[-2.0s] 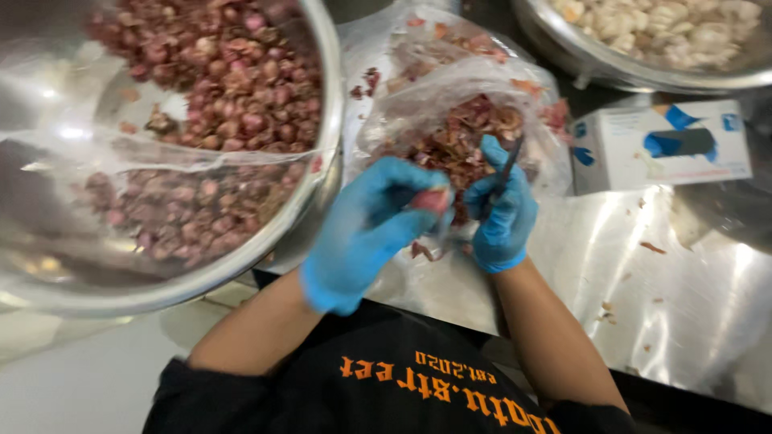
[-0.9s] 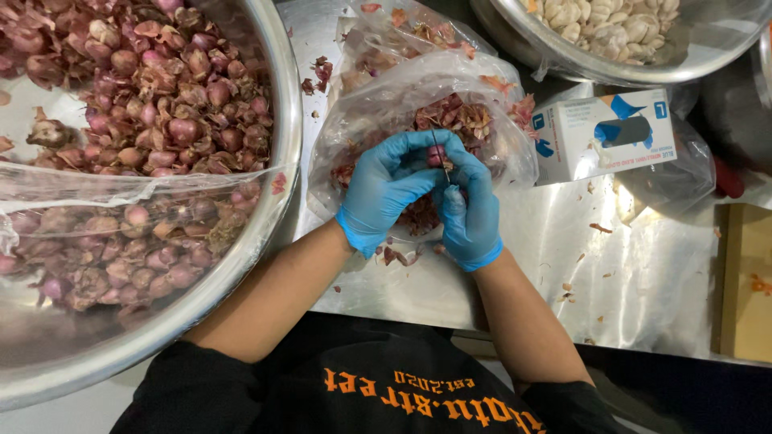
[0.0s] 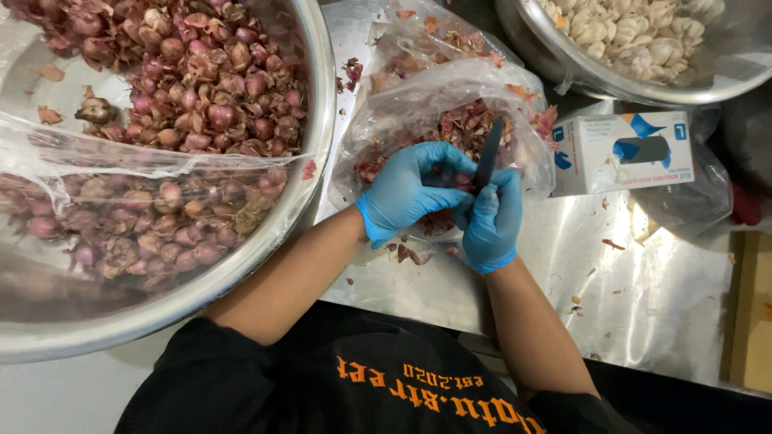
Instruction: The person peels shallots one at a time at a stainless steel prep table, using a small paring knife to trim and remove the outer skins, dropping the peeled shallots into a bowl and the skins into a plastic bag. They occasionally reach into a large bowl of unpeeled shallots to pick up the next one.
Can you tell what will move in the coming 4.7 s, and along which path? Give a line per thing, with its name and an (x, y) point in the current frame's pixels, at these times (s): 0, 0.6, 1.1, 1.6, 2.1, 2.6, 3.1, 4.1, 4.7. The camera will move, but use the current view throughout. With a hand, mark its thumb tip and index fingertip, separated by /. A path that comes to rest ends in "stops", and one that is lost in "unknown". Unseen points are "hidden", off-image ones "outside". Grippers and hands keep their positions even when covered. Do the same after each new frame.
small steel knife: (485, 166) (473, 164) (481, 166) (508, 162) (461, 179) (455, 165) (482, 159) (444, 159) (464, 159)
small purple shallot: (463, 180) (437, 182) (459, 181) (464, 171) (451, 158) (448, 159) (456, 153) (448, 157) (445, 147)
left hand: (464, 198)/(470, 173) (452, 180)/(444, 176) (465, 200)/(456, 171) (455, 171)/(470, 169) (454, 170)/(451, 156) (453, 164)/(451, 157) (446, 155)/(460, 145) (445, 168)/(449, 153) (445, 150)/(439, 143)
right hand: (489, 190)/(480, 189) (489, 177)/(473, 178) (494, 179)/(484, 187) (517, 169)/(496, 157) (465, 198)/(470, 144) (457, 187)/(465, 150) (491, 173)/(473, 144) (459, 184)/(458, 145) (473, 171)/(459, 143)

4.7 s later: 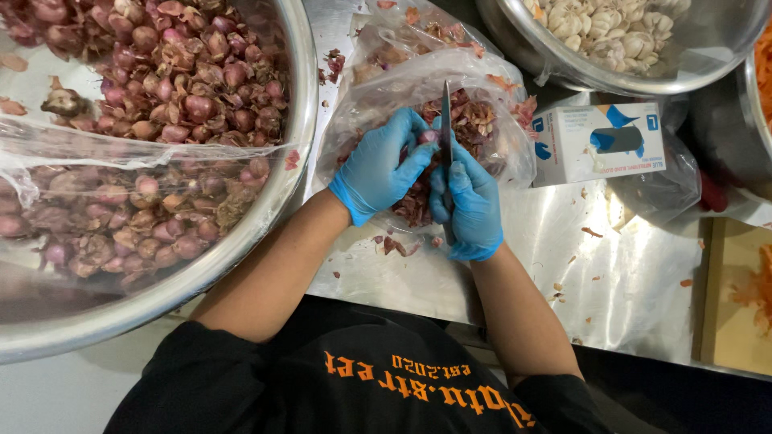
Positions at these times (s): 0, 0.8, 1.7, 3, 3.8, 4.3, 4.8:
small steel knife: (446, 151) (446, 154) (480, 148) (441, 153) (435, 157) (447, 159) (446, 167)
small purple shallot: (428, 139) (431, 140) (431, 129) (437, 130) (438, 141) (440, 149) (436, 161)
left hand: (428, 141)/(422, 135) (422, 142)/(430, 135) (424, 137)/(438, 129) (425, 135)/(440, 138) (433, 156)/(440, 147) (440, 162)/(453, 145) (439, 179)/(442, 164)
right hand: (456, 162)/(441, 135) (458, 164)/(439, 138) (495, 153)/(479, 120) (444, 176)/(445, 139) (449, 179)/(454, 135) (455, 182)/(455, 144) (455, 184)/(445, 166)

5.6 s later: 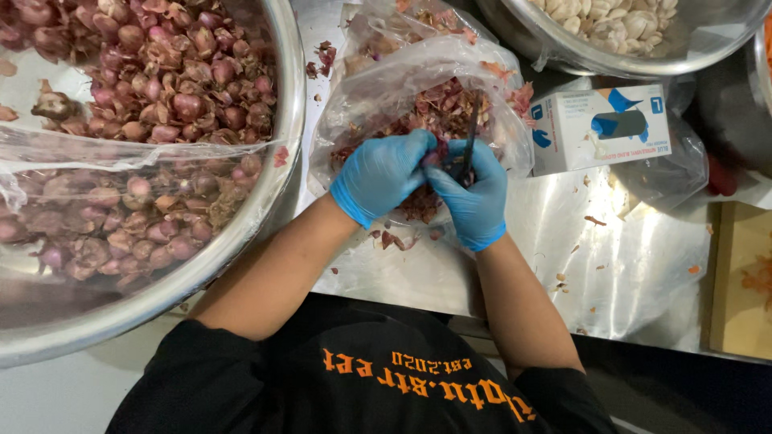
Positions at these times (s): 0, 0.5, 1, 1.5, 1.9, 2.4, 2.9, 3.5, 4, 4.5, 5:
small steel knife: (469, 149) (480, 153) (520, 136) (445, 175) (444, 177) (443, 169) (468, 157) (440, 174) (433, 170) (473, 151) (508, 124)
small purple shallot: (434, 153) (441, 150) (437, 157) (429, 157) (431, 159) (432, 167) (438, 170) (420, 155) (420, 169) (431, 160) (476, 119)
left hand: (430, 165)/(429, 143) (435, 153)/(434, 152) (440, 175)/(438, 161) (437, 172)/(433, 153) (434, 172)/(433, 154) (440, 184)/(438, 166) (440, 177)/(442, 165) (418, 147)/(432, 162) (420, 154)/(429, 173) (438, 162)/(433, 163) (494, 87)/(477, 85)
right hand: (430, 173)/(443, 147) (441, 170)/(447, 153) (497, 148)/(501, 118) (457, 186)/(443, 134) (453, 189)/(440, 143) (449, 187)/(442, 159) (488, 160)/(447, 163) (445, 187)/(446, 126) (444, 192)/(430, 143) (477, 171)/(467, 119) (481, 135)/(483, 102)

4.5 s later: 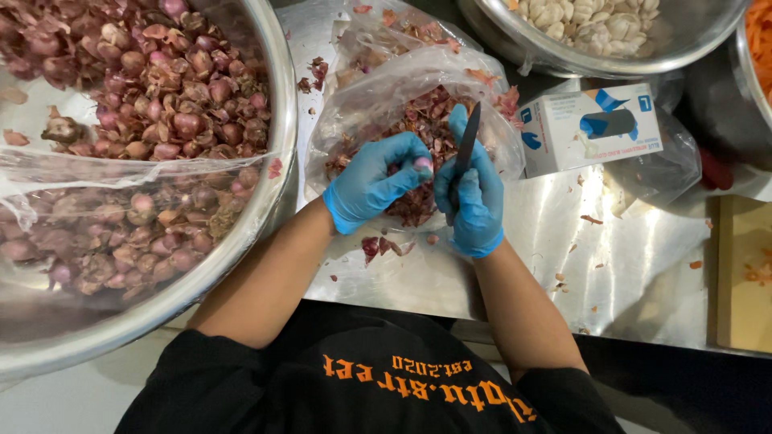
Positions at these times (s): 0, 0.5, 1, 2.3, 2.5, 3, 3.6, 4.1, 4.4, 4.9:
small steel knife: (463, 157) (498, 128) (480, 126) (416, 165) (414, 167) (417, 162) (421, 167) (415, 172) (421, 175) (442, 157)
small purple shallot: (423, 166) (460, 126) hidden hidden hidden hidden hidden hidden hidden hidden
small purple shallot: hidden hidden hidden (403, 155) (413, 157) (412, 159) (418, 178) (416, 178) (419, 179) (424, 167)
left hand: (430, 168)/(426, 170) (475, 94)/(459, 93) outside (405, 173)/(414, 140) (406, 168)/(413, 144) (412, 175)/(417, 161) (419, 181)/(420, 172) (415, 182)/(418, 174) (420, 188)/(424, 178) (419, 172)/(420, 157)
right hand: (468, 176)/(457, 125) (472, 141)/(472, 108) (463, 142)/(462, 110) (429, 185)/(433, 140) (426, 184)/(429, 138) (430, 183)/(430, 139) (431, 188)/(432, 159) (430, 188)/(427, 155) (434, 190)/(433, 168) (451, 170)/(437, 170)

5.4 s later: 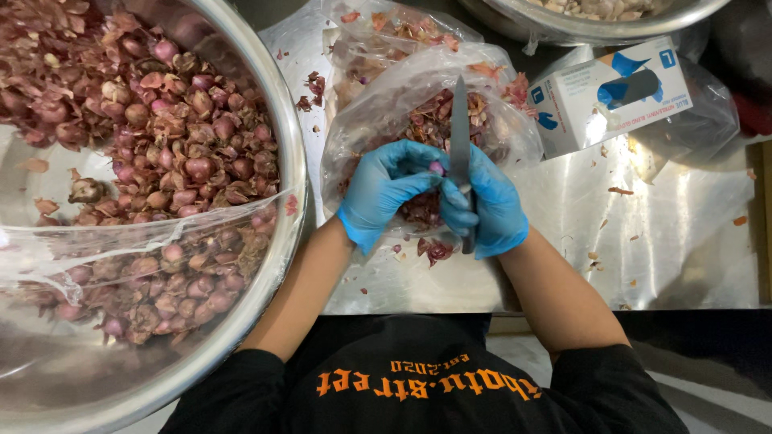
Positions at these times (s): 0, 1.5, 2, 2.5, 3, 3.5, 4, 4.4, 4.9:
small steel knife: (461, 163) hidden (477, 117) (475, 149) (456, 161) (458, 160) (457, 153) (439, 153) (445, 180)
left hand: (435, 178)/(439, 159) (471, 315)/(440, 249) (457, 103)/(421, 41) unknown
right hand: (479, 162)/(451, 162) outside (478, 126)/(443, 117) (469, 163)/(447, 154) (444, 180)/(426, 160) (445, 177)/(428, 155) (445, 174)/(428, 155) (437, 179)/(418, 156) (433, 184)/(414, 160)

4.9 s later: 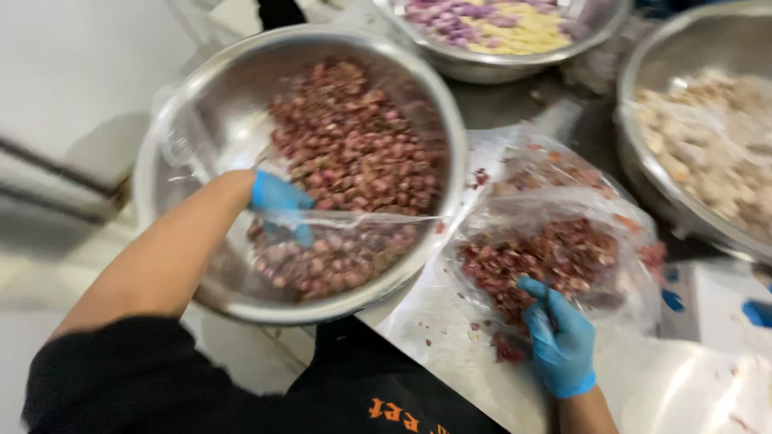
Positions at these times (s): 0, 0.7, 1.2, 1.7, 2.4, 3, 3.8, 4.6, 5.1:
small steel knife: (549, 316) (545, 319) (635, 324) (527, 297) (622, 311) (596, 311) (582, 297) (608, 295) (608, 292)
handful of unpeeled shallots: hidden (266, 128) (521, 303) (547, 242) (558, 267) (553, 266) (565, 284) stops
left hand: (310, 241)/(309, 236) (278, 89)/(297, 102) (510, 274)/(534, 269) (537, 226)/(559, 233) (582, 272)/(579, 272) (561, 278)/(566, 283) (572, 292)/(569, 293) (565, 291)/(567, 276) (572, 292)/(578, 278)
right hand: (535, 313)/(529, 283) (532, 308)/(530, 277) (601, 303)/(603, 278) (519, 297)/(540, 266) (586, 294)/(607, 279) (575, 306)/(585, 280) (581, 309)/(592, 283) (624, 304)/(595, 287) (630, 293)/(580, 284)

